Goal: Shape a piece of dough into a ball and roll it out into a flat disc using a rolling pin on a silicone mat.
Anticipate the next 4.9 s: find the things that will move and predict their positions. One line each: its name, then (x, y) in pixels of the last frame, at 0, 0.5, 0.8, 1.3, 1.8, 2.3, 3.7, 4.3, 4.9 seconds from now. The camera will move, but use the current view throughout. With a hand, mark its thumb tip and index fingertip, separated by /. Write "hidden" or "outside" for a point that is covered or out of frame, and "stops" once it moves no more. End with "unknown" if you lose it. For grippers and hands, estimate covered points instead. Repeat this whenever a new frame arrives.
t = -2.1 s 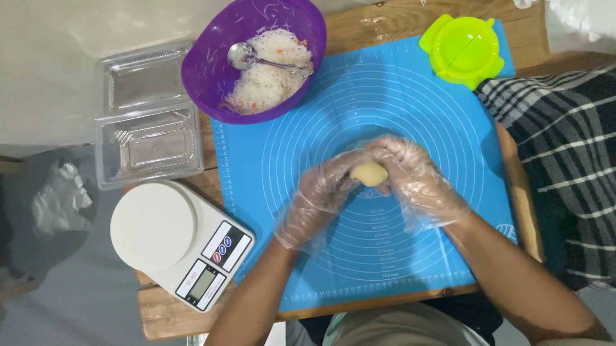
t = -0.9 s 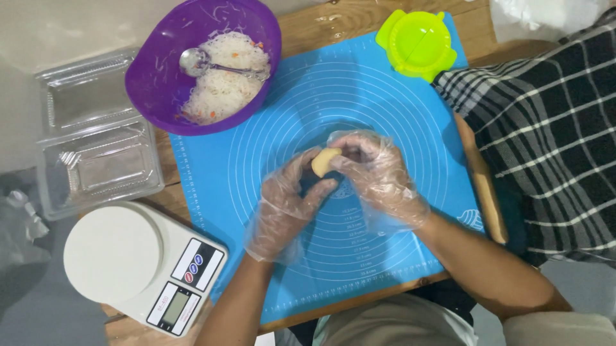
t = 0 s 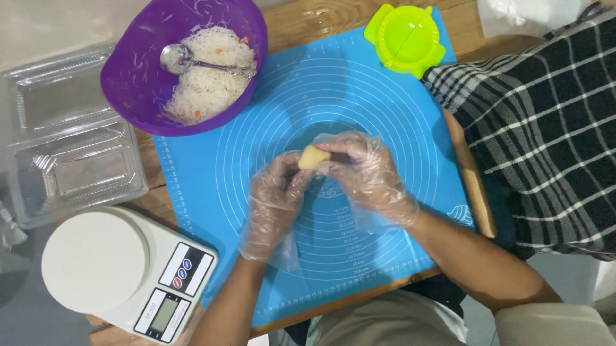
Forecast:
pale yellow dough piece: (313, 157) (318, 165) (304, 158) (311, 168) (311, 159) (312, 165) (302, 165) (312, 167) (309, 167)
left hand: (318, 164)/(311, 153) (326, 173)/(310, 150) (309, 162)/(300, 147) (327, 176)/(314, 152) (330, 170)/(322, 149) (327, 172)/(318, 158) (316, 176)/(299, 142) (317, 178)/(309, 145) (317, 171)/(316, 143)
right hand: (316, 164)/(316, 146) (324, 146)/(320, 144) (310, 168)/(311, 146) (319, 149)/(317, 149) (316, 160)/(313, 148) (325, 154)/(320, 147) (306, 177)/(306, 161) (317, 156)/(323, 148) (311, 161)/(305, 156)

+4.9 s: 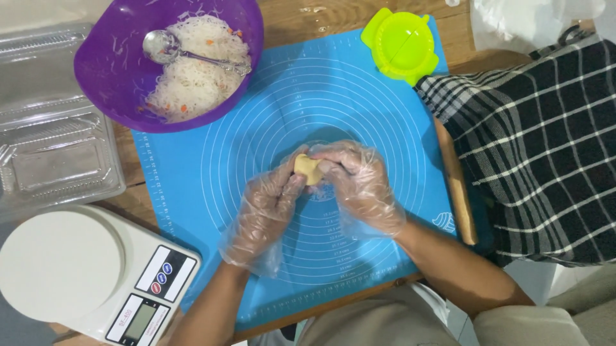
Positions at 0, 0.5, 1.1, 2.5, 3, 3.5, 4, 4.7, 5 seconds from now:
pale yellow dough piece: (307, 169) (300, 164) (310, 172) (291, 166) (286, 162) (296, 165) (307, 170) (301, 172) (301, 174)
left hand: (315, 174)/(315, 145) (302, 170)/(299, 142) (323, 187)/(305, 145) (299, 165)/(313, 156) (289, 159)/(299, 139) (303, 165)/(318, 151) (314, 184)/(297, 146) (324, 185)/(300, 149) (324, 190)/(302, 154)
right hand: (309, 164)/(304, 158) (297, 178)/(302, 154) (314, 156)/(311, 160) (298, 173)/(297, 161) (289, 176)/(287, 152) (298, 167)/(298, 157) (314, 150)/(317, 152) (306, 157)/(304, 159) (298, 154)/(305, 149)

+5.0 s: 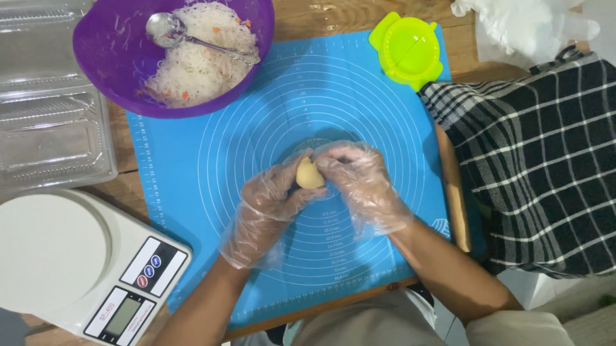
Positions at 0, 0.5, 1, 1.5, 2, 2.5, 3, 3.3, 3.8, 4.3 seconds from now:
pale yellow dough piece: (309, 174) (306, 167) (314, 178) (294, 159) (306, 168) (308, 172) (308, 174) (311, 177) (304, 168) (310, 164)
left hand: (333, 191)/(312, 154) (331, 183)/(306, 141) (331, 186)/(312, 148) (315, 172)/(291, 129) (325, 181)/(304, 142) (325, 184)/(308, 149) (322, 186)/(310, 145) (321, 182)/(313, 149) (308, 175)/(299, 143) (309, 170)/(301, 143)
right hand: (306, 154)/(313, 149) (311, 163)/(312, 153) (313, 152)/(311, 162) (320, 153)/(310, 147) (315, 168)/(309, 149) (312, 158)/(308, 162) (317, 172)/(317, 171) (320, 173)/(314, 164) (312, 161)/(305, 147) (323, 152)/(315, 134)

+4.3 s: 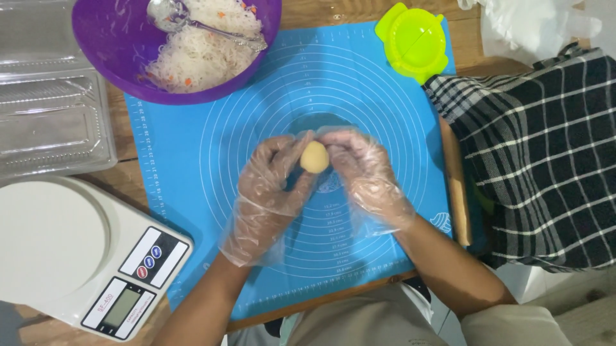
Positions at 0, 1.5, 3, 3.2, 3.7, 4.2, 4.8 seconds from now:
pale yellow dough piece: (315, 157) (311, 148) (308, 144) (308, 145) (310, 142) (310, 137) (304, 129)
left hand: (313, 164)/(307, 136) (308, 149)/(300, 142) (305, 151)/(304, 122) (300, 146)/(305, 118) (307, 144)/(313, 118) (305, 146)/(306, 114) (298, 137)/(302, 105)
right hand: (328, 145)/(320, 126) (309, 158)/(313, 132) (297, 173)/(312, 119) (305, 160)/(313, 119) (313, 145)/(309, 121) (320, 135)/(316, 135) (314, 130)/(315, 116)

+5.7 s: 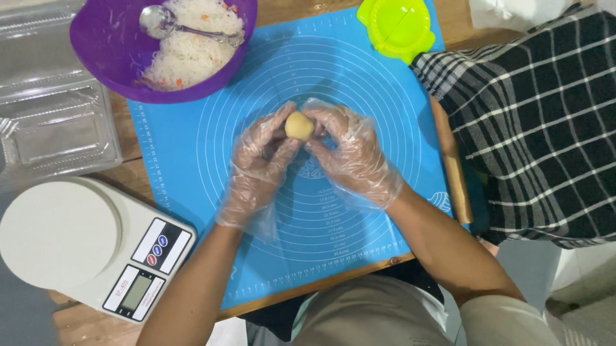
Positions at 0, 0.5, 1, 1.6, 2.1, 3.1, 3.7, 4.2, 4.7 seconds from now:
pale yellow dough piece: (299, 126) (299, 126) (301, 127) (302, 128) (302, 130) (306, 142) (310, 151) (308, 150) (314, 139)
left hand: (304, 138)/(294, 99) (306, 138)/(295, 100) (307, 138)/(298, 103) (308, 139)/(299, 103) (297, 141)/(294, 107) (308, 152)/(300, 120) (314, 163)/(303, 141) (307, 158)/(296, 149) (309, 146)/(298, 130)
right hand: (297, 136)/(298, 112) (295, 134)/(294, 109) (297, 136)/(296, 113) (297, 137)/(298, 111) (300, 148)/(306, 115) (307, 160)/(304, 126) (315, 168)/(305, 136) (311, 168)/(302, 133) (310, 156)/(312, 115)

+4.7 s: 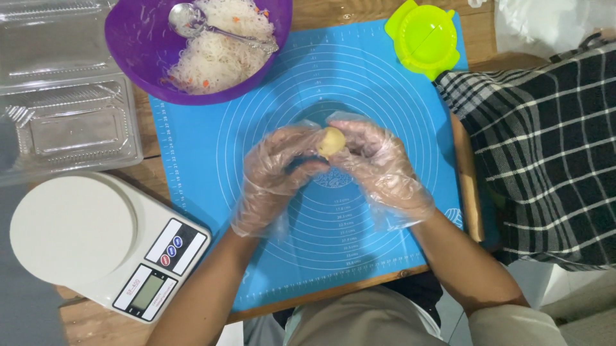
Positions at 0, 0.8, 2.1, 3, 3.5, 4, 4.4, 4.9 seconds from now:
pale yellow dough piece: (331, 142) (326, 143) (329, 161) (328, 154) (339, 158) (335, 150) (332, 143) (326, 132)
wooden rolling pin: (467, 178) (467, 178) (467, 178) (467, 178) (467, 178) (467, 176) (454, 160) (337, 162)
left hand: (328, 150)/(319, 133) (331, 162)/(319, 140) (317, 145)/(318, 139) (320, 154)/(328, 137) (322, 163)/(343, 145) (302, 151)/(332, 131) (305, 131)/(336, 118) (304, 130)/(299, 84)
right hand: (325, 159)/(329, 117) (318, 162)/(320, 127) (347, 159)/(322, 144) (382, 180)/(333, 155) (430, 176)/(458, 151) (458, 163)/(483, 161) (474, 180)/(486, 193) (366, 154)/(362, 132)

